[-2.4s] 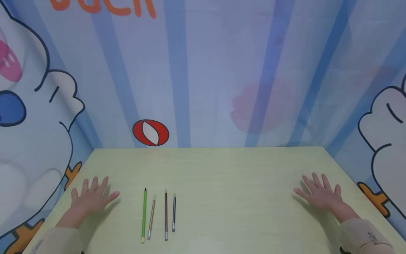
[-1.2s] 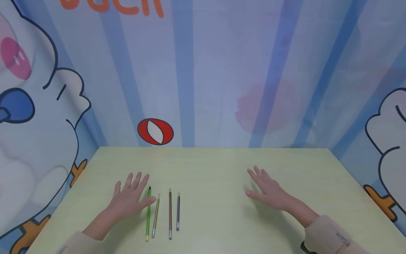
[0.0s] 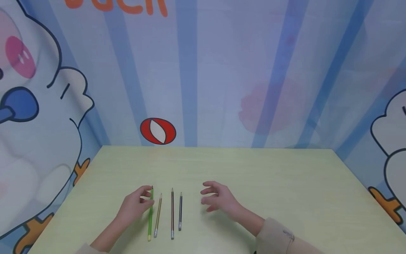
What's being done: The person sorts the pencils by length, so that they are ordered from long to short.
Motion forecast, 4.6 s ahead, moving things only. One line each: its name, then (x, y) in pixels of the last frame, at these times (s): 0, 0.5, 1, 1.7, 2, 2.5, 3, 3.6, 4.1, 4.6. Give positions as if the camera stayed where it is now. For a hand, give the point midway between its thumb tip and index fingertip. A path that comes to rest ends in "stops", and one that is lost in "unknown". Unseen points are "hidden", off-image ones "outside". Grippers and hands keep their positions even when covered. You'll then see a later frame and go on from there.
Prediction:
left hand: (157, 189) (153, 194) (153, 196) (155, 198) stops
right hand: (202, 186) (185, 190) (175, 194) (172, 199) (172, 199) (170, 202) (171, 206) (173, 203) stops

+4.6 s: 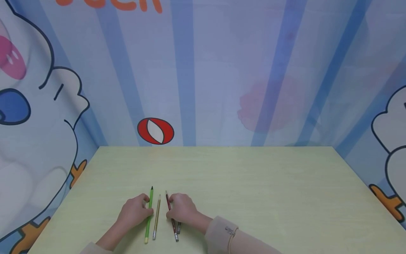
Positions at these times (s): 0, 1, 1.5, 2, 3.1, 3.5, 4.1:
green pencil: (149, 214) (170, 202) (194, 208) (208, 215) (221, 193) (226, 188) (228, 190)
dark red striped pencil: (172, 216) (185, 205) (204, 209) (214, 216) (239, 218) (245, 216) (249, 216)
left hand: (154, 200) (173, 189) (195, 194) (209, 201) (220, 182) (224, 178) (227, 180)
right hand: (172, 202) (185, 194) (202, 198) (212, 205) (234, 206) (240, 204) (243, 203)

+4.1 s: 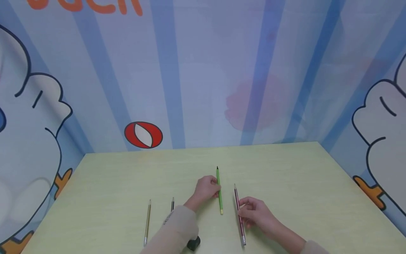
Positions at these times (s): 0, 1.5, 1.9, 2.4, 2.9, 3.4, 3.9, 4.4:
dark red striped pencil: (240, 214) (233, 187) (230, 185) (230, 188) (230, 189) (227, 191) stops
right hand: (234, 203) (229, 178) (226, 176) (225, 180) stops

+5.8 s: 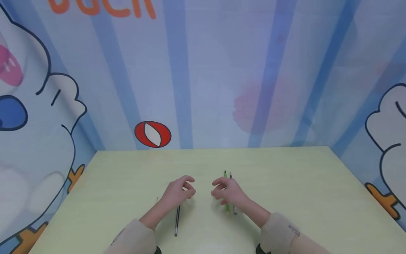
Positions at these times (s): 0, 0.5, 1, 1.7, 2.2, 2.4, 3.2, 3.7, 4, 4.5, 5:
yellow striped pencil: (155, 219) (155, 219) (155, 219) (154, 220) (153, 220) (154, 220) (152, 219) (152, 218) (153, 217) (162, 211) (182, 208)
short dark blue pencil: (178, 217) (178, 217) (178, 217) (178, 217) (183, 216) (183, 216) (183, 216) (183, 216) (183, 216) (186, 213) (195, 205)
left hand: (195, 181) (168, 190) (161, 199) (160, 203) (160, 204) (160, 204) (159, 203) (158, 201) (159, 200) (166, 196) (184, 192)
right hand: (211, 184) (191, 194) (179, 200) (176, 202) (181, 202) (182, 203) (182, 202) (181, 204) (181, 204) (184, 199) (193, 192)

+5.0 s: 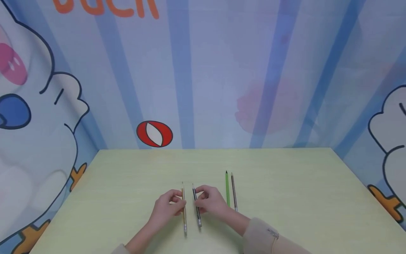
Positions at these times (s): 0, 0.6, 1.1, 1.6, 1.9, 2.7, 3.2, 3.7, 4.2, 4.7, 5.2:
yellow striped pencil: (184, 207) (201, 212) (208, 214) (220, 209) (229, 201) (248, 192) (249, 195) (247, 196) (245, 196) (242, 196) (241, 196)
short dark blue pencil: (196, 205) (208, 213) (214, 215) (231, 217) (243, 216) (255, 208) (260, 207) (262, 207) (263, 206) (264, 206) (261, 196)
left hand: (186, 192) (201, 197) (208, 198) (219, 194) (228, 187) (245, 181) (246, 182) (246, 184) (245, 187) (242, 189) (239, 190)
right hand: (194, 191) (206, 199) (211, 200) (226, 201) (237, 200) (250, 193) (256, 192) (257, 193) (258, 193) (259, 191) (256, 183)

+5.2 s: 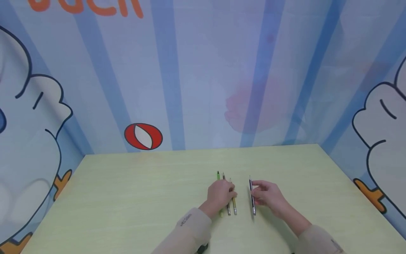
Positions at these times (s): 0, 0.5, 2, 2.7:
short dark blue pencil: (252, 195) (245, 192) (240, 198) (240, 198)
right hand: (247, 182) (239, 180) (235, 186) (235, 186)

